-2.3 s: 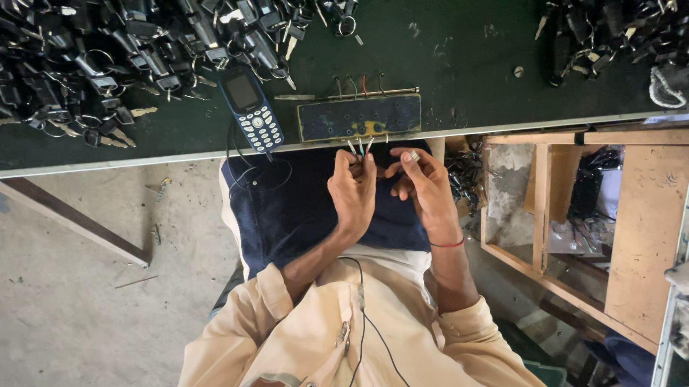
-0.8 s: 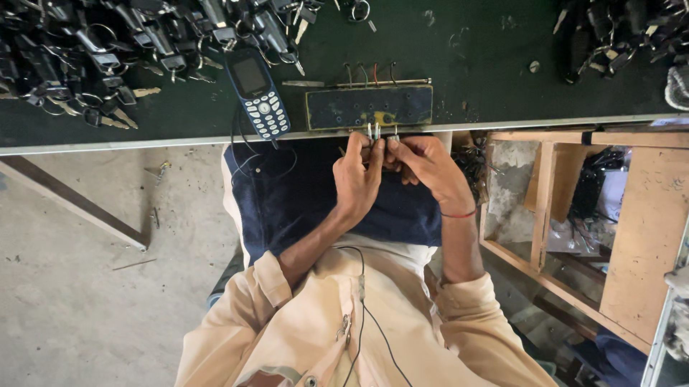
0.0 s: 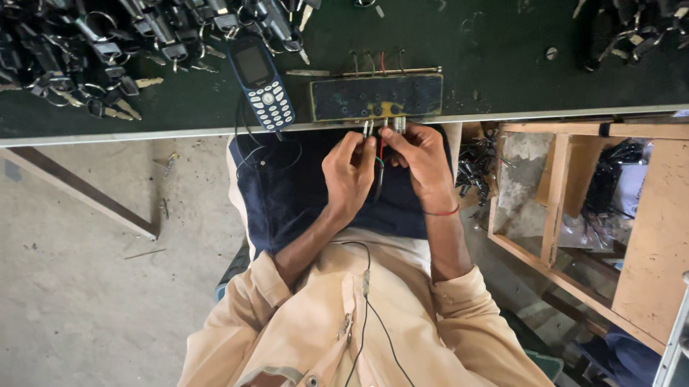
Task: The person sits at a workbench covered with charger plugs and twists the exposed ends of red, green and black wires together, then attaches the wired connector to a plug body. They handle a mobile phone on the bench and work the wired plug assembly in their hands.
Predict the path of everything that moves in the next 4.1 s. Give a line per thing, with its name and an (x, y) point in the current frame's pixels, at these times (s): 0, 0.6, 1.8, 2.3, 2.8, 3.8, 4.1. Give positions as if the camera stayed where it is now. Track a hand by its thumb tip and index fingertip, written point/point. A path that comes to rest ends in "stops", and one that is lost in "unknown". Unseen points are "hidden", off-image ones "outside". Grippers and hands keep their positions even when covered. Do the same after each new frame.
black ignition switch with wires and keys: (379, 181) (373, 171) (368, 179) (367, 175) (363, 172) (422, 201) (423, 204)
left hand: (373, 139)/(366, 146) (372, 129)/(367, 141) (357, 131)/(353, 148) (366, 119)/(363, 137) (368, 114)/(371, 132) (420, 214)/(409, 201) (431, 217)/(409, 202)
right hand: (387, 133)/(383, 136) (418, 211)/(430, 184) (373, 134)/(367, 139) (365, 176)/(360, 163) (372, 187)/(362, 171) (457, 213)/(443, 194) (464, 215)/(445, 195)

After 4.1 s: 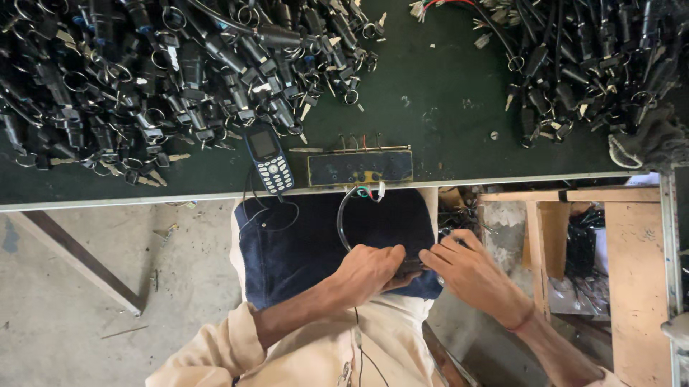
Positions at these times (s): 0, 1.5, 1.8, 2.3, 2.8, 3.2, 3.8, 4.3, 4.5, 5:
black ignition switch with wires and keys: (407, 264) (381, 254) (382, 263) (460, 362) hidden hidden hidden hidden hidden hidden
black ignition switch with blue face and wires: hidden hidden hidden hidden hidden hidden hidden hidden (536, 134) (362, 271)
black ignition switch with wires and keys: hidden hidden hidden hidden hidden hidden (516, 146) (502, 148) stops
left hand: (415, 276)/(394, 263) (391, 270)/(390, 251) (383, 279)/(380, 256) outside/(472, 359) (312, 73)/(333, 23) (368, 244)/(376, 215) (385, 285)/(391, 271) (376, 288)/(383, 276) (385, 279)/(393, 259) (371, 179)/(387, 160)
right hand: (444, 274)/(425, 255) (400, 237)/(408, 239) (402, 249)/(404, 246) (597, 272)/(572, 236) (547, 204)/(539, 198) (511, 113)/(548, 107) (515, 128)/(522, 130) unknown

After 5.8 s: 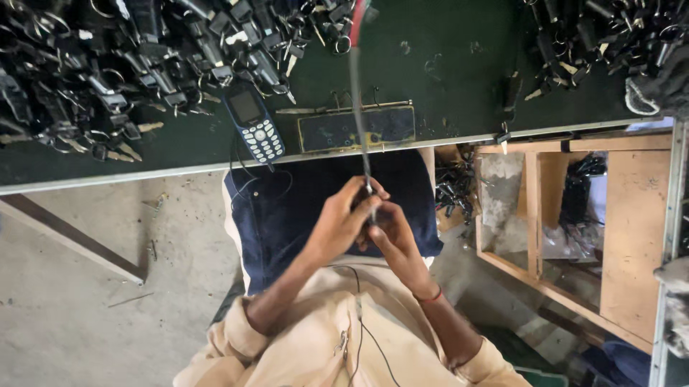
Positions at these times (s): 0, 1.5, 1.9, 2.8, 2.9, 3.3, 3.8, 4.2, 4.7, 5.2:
black ignition switch with blue face and wires: (369, 199) (365, 187) (372, 179) (371, 210) (378, 212) (376, 213) (374, 209) (373, 219) (369, 212) (369, 214)
pair of black-headed keys on a ring: hidden (423, 212) (446, 204) (397, 225) (404, 226) (408, 228) (409, 231) (400, 221) (403, 225) (393, 221)
left hand: (378, 204)/(380, 196) (343, 181)/(359, 157) (356, 180)/(364, 156) (382, 215)/(381, 202) (385, 214)/(384, 204) (373, 214)/(377, 202) (370, 210)/(375, 198) (383, 217)/(379, 210) (370, 202)/(371, 196) (374, 212)/(371, 209)
right hand: (377, 227)/(375, 206) (423, 211)/(428, 202) (434, 210)/(437, 202) (391, 229)/(380, 227) (393, 230)/(385, 225) (393, 228)/(386, 226) (392, 221)/(376, 230) (398, 226)/(396, 255) (377, 225)/(366, 230) (385, 227)/(372, 248)

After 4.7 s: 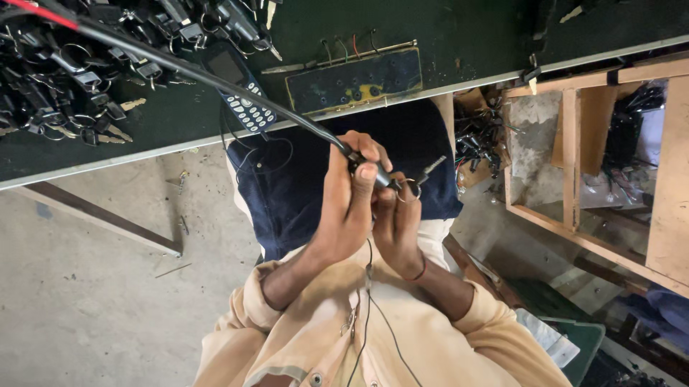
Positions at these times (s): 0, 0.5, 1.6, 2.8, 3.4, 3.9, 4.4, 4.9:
black ignition switch with blue face and wires: (375, 172) (375, 175) (370, 221) (318, 214) (340, 222) (338, 210) (352, 201) (360, 206)
pair of black-headed keys on a ring: (415, 184) (403, 179) (419, 201) (504, 143) (460, 127) (428, 146) (384, 202) hidden
left hand: (371, 161)/(373, 154) (377, 172)/(376, 169) (390, 228)/(372, 192) (336, 227)/(329, 205) (355, 235)/(351, 218) (353, 220)/(349, 205) (369, 218)/(364, 191) (367, 225)/(358, 205)
right hand: (385, 185)/(375, 191) (394, 187)/(382, 210) (394, 218)/(399, 209) (500, 159)/(472, 176) (462, 152)/(437, 130) (454, 157)/(432, 148) (396, 211)/(378, 184) (398, 223)/(369, 183)

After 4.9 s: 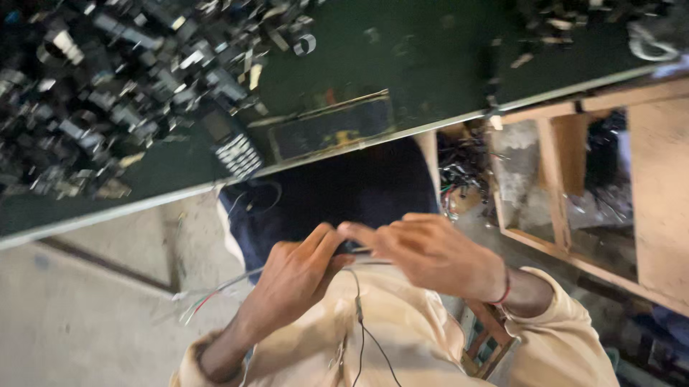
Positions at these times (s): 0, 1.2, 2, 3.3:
black ignition switch with blue face and wires: (339, 245) (405, 32) stops
black ignition switch with wires and keys: (494, 67) (494, 67) (365, 216) (385, 228)
left hand: (351, 261)/(342, 242) (369, 253)/(371, 215) (348, 208)/(335, 162) (326, 204)/(337, 185)
right hand: (380, 258)/(347, 223) (432, 68)/(444, 42) (368, 214)/(379, 195) (402, 235)/(387, 216)

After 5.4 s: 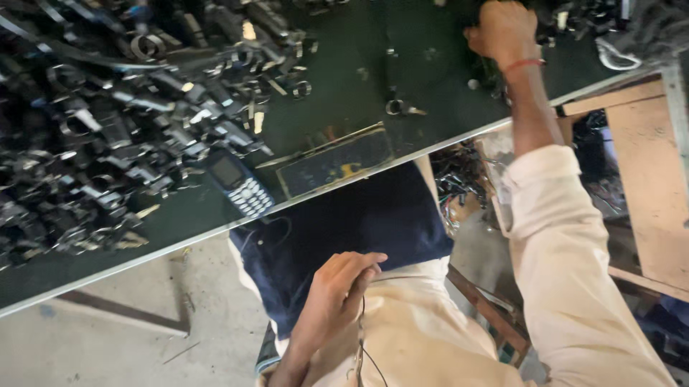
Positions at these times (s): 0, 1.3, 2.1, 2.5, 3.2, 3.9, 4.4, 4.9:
black ignition switch with wires and keys: hidden (361, 245) (367, 218) (364, 216) (370, 226) (368, 223) (375, 225) (374, 229)
left hand: (370, 271)/(381, 259) (358, 215)/(295, 170) (377, 225)/(367, 174) (355, 214)/(359, 201) (377, 229)/(369, 218) (370, 231)/(364, 218) (371, 229)/(367, 223) (365, 230)/(364, 226)

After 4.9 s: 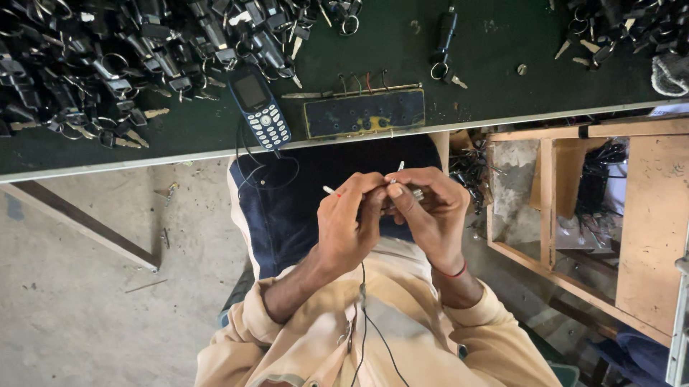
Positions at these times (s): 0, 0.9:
left hand: (383, 188)/(384, 183) (390, 201)/(392, 193)
right hand: (395, 188)/(394, 179) (401, 193)/(406, 194)

